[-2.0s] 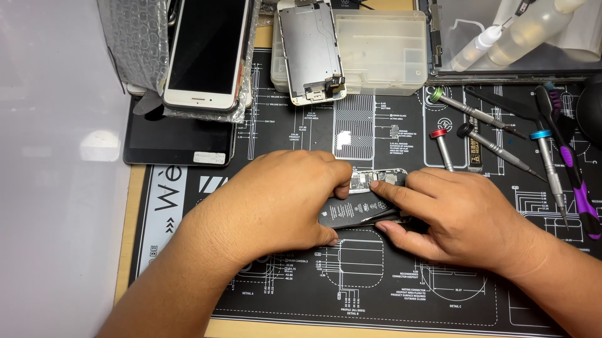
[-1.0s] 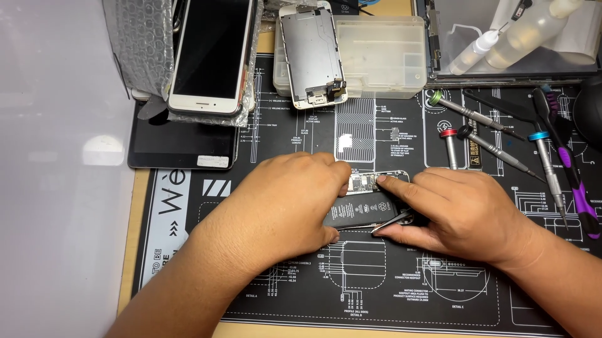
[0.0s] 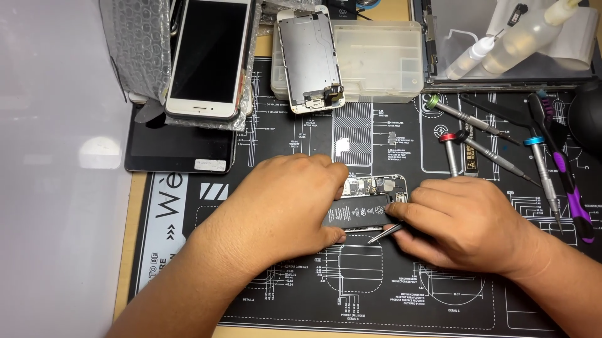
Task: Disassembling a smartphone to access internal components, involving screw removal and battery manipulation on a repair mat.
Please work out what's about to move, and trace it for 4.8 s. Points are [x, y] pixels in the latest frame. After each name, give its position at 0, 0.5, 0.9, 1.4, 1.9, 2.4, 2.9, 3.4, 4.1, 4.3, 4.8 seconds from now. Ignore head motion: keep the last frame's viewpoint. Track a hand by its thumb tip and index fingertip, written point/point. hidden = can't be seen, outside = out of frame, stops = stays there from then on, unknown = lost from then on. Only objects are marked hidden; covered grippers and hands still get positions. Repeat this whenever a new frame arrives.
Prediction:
black tweezers: [388, 232] [390, 231] [399, 231] [454, 158] [432, 161] [431, 162] [426, 158] stops
left hand: [342, 238]/[329, 198] [338, 233]/[332, 199] [339, 225]/[332, 197] [361, 224]/[351, 175] [365, 225]/[355, 176] [357, 223]/[344, 195] [346, 219]/[313, 173] [340, 221]/[315, 179] stops
right hand: [391, 227]/[392, 210] [391, 223]/[389, 207] [388, 223]/[389, 204] [456, 167]/[452, 152] [433, 184]/[436, 164] [430, 185]/[437, 162] [383, 237]/[385, 210] [383, 231]/[383, 207] [381, 230]/[373, 190] [394, 208]/[387, 170] [397, 142]/[398, 131]

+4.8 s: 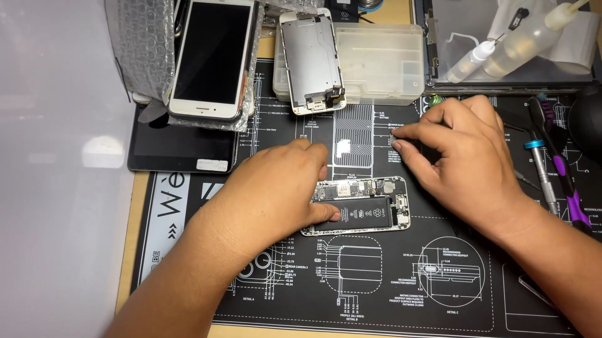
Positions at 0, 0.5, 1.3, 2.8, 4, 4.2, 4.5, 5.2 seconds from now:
red-capped screwdriver: hidden hidden hidden [450, 149] [449, 114] stops
small metal bracket: [393, 140] [378, 181] hidden hidden hidden hidden hidden hidden
left hand: [338, 224]/[318, 180] [346, 190]/[327, 174] [366, 162]/[358, 170] [370, 180]/[365, 185] stops
right hand: [398, 144]/[399, 132] [385, 179]/[385, 184] [406, 164]/[406, 169] [455, 158]/[480, 176] [426, 128]/[491, 72] [425, 129]/[488, 74] [424, 128]/[485, 74] [429, 128]/[488, 75]

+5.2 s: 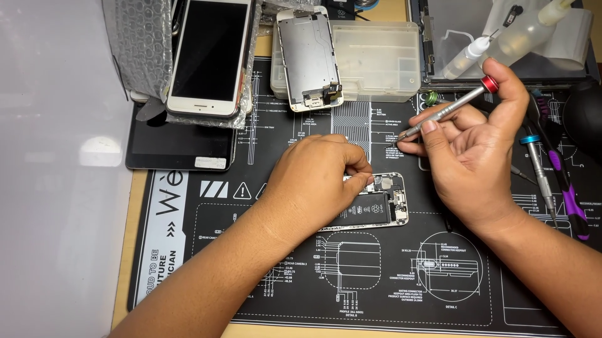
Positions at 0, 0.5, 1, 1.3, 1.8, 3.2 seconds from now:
red-capped screwdriver: [444, 111] [448, 135] [421, 176] [416, 178] [414, 177] [392, 186]
right hand: [425, 124]/[482, 71] [426, 149]/[493, 96] [406, 188]/[456, 155] [402, 189]/[450, 157] [400, 190]/[446, 155] [389, 191]/[405, 170]

